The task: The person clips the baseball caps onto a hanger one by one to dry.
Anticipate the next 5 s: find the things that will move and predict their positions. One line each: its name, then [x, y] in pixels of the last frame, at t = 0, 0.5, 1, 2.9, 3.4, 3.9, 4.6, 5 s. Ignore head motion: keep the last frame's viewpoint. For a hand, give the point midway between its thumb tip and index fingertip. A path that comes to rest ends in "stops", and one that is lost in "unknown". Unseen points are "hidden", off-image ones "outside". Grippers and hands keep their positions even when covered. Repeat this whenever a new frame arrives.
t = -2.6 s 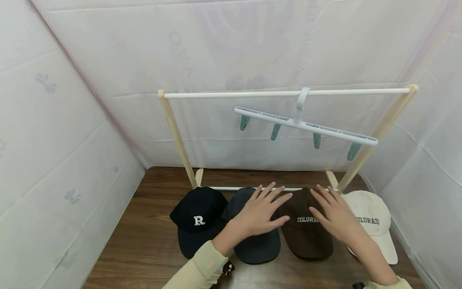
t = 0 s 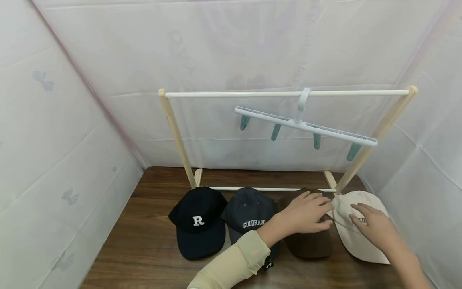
left hand: [329, 216] [331, 216] [333, 215] [352, 208] [351, 208] [349, 203] [343, 207] [343, 209]
right hand: [346, 212] [352, 211] [356, 207] [362, 198] unknown

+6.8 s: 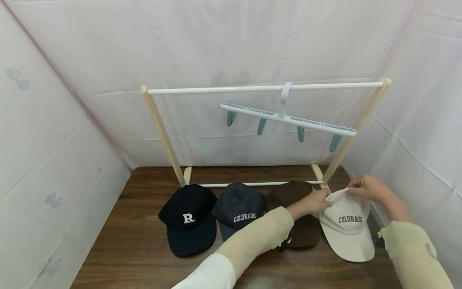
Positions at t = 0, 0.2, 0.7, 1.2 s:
white Colorado baseball cap: [348, 223] [346, 221] [342, 218] [341, 215]
left hand: [328, 201] [327, 199] [326, 194] [323, 192]

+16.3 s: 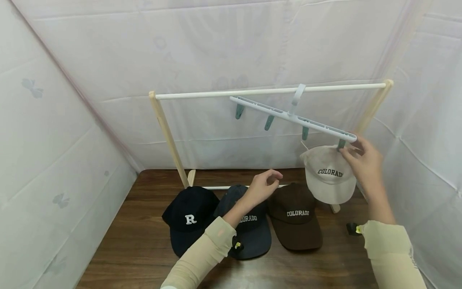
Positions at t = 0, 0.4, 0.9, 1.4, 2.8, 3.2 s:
left hand: [275, 179] [274, 183] [271, 186] [267, 190] [279, 181] [281, 181]
right hand: [340, 142] [332, 159] [287, 185] [278, 192] [283, 180] [283, 182]

